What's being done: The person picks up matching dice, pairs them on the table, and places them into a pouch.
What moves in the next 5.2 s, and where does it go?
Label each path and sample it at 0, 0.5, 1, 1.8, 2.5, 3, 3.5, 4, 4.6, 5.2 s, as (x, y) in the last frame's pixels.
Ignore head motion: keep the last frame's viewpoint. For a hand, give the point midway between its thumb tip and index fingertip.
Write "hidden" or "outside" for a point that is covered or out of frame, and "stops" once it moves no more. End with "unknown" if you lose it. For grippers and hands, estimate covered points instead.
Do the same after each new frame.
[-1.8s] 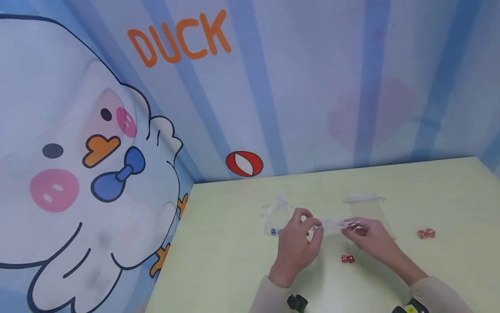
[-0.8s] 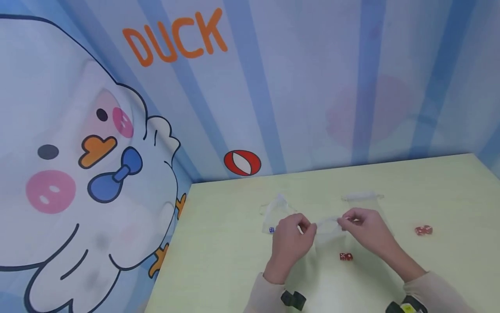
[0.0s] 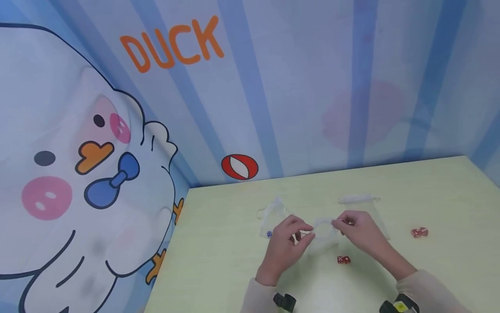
small red die: (347, 260) (347, 260) (347, 260) (346, 258) (332, 217) (320, 241) (312, 242) (315, 247) (318, 254) (312, 245)
right hand: (327, 219) (326, 219) (339, 223) (336, 250) (325, 214) (320, 215) (328, 213) (325, 218) stops

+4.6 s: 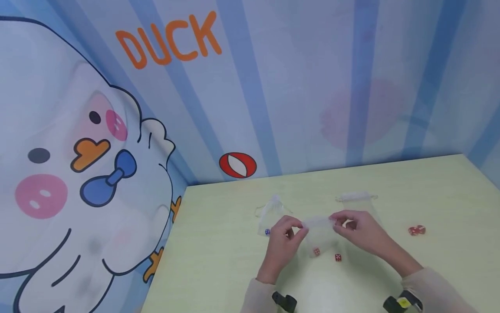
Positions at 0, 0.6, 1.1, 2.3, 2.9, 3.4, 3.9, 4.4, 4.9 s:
sheer white drawstring pouch: (320, 236) (320, 232) (319, 230) (316, 231) (316, 229) (321, 232) (321, 234) (318, 228) (313, 225)
small red die: (316, 252) (311, 243) (312, 244) (313, 245) (309, 243) (313, 241) (314, 241) (313, 236) (309, 233)
small red die: (338, 257) (338, 257) (338, 258) (334, 217) (323, 234) (330, 235) (330, 237) (330, 235) (326, 233)
left hand: (302, 222) (303, 223) (303, 223) (303, 224) (303, 224) (303, 224) (298, 226) (283, 218) (274, 213)
right hand: (324, 218) (326, 217) (332, 245) (325, 216) (318, 214) (329, 222) (331, 222) (340, 216) (346, 211)

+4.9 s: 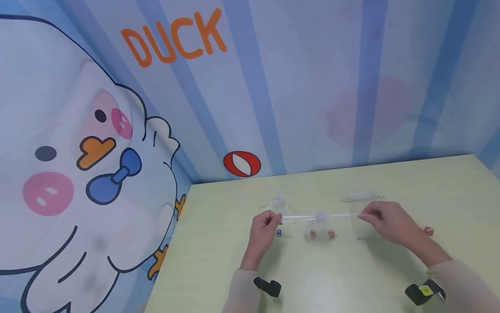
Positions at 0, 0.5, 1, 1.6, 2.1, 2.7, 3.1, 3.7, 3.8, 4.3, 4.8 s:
sheer white drawstring pouch: (320, 228) (320, 219) (318, 216) (327, 218) stops
sheer white drawstring pouch: (362, 213) (362, 213) (362, 213) (362, 213) (362, 213) (362, 213) (362, 213) (381, 230) (377, 232) (371, 227) (371, 227)
larger translucent red die: (423, 230) (423, 230) (423, 230) (423, 230) (423, 230) (423, 230) (423, 230) (424, 234) (424, 233) (388, 262) (357, 285)
left hand: (278, 213) (279, 202) (282, 200) (287, 195) (327, 203) (356, 219) (360, 223) (360, 231) stops
right hand: (352, 212) (344, 200) (339, 196) (363, 198) (392, 206) (408, 224) (408, 229) (407, 229) (406, 228) (375, 253) (347, 276)

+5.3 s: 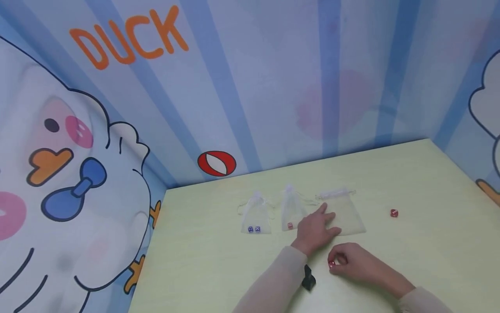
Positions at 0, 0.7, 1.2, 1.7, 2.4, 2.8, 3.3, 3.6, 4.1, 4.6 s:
sheer white drawstring pouch: (343, 212) (343, 212) (343, 212) (343, 212) (343, 212) (343, 212) (343, 212) (334, 218) (325, 217) (313, 223)
larger translucent red die: (394, 213) (394, 213) (393, 215) (388, 219) (343, 263) (337, 265) stops
left hand: (330, 215) (330, 216) (330, 215) (330, 215) (329, 216) (330, 216) (328, 217) (320, 213) (302, 202) (293, 211)
right hand: (322, 257) (381, 207) (381, 211) (376, 215) (335, 255) (331, 253) (343, 204) (336, 207) (332, 210) (318, 217)

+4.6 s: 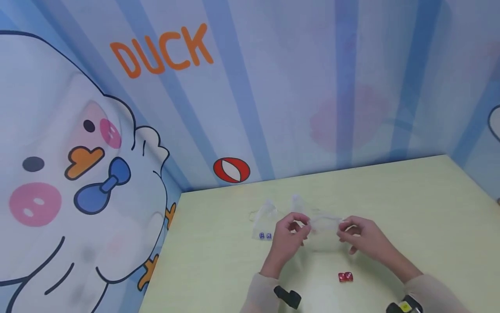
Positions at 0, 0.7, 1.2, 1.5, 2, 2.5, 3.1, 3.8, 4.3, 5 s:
larger translucent red die: (342, 277) (342, 277) (342, 277) (342, 277) (342, 277) (342, 277) (342, 277) (342, 277) (342, 277) (340, 266)
larger translucent red die: (349, 276) (349, 276) (349, 276) (348, 276) (349, 271) (338, 236) (324, 242) (315, 246) stops
right hand: (330, 226) (331, 228) (341, 251) (339, 263) (338, 263) (331, 232) (323, 221) (330, 249) (330, 268) (329, 259)

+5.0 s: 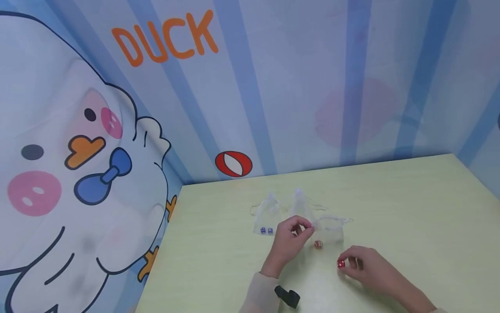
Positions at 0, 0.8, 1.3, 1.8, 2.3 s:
larger translucent red die: (341, 264) (334, 220) (327, 242) (326, 244) (331, 245)
left hand: (307, 222) (307, 222) (308, 223) (306, 221) (298, 216)
right hand: (331, 257) (324, 217) (329, 219) (337, 222) (351, 219)

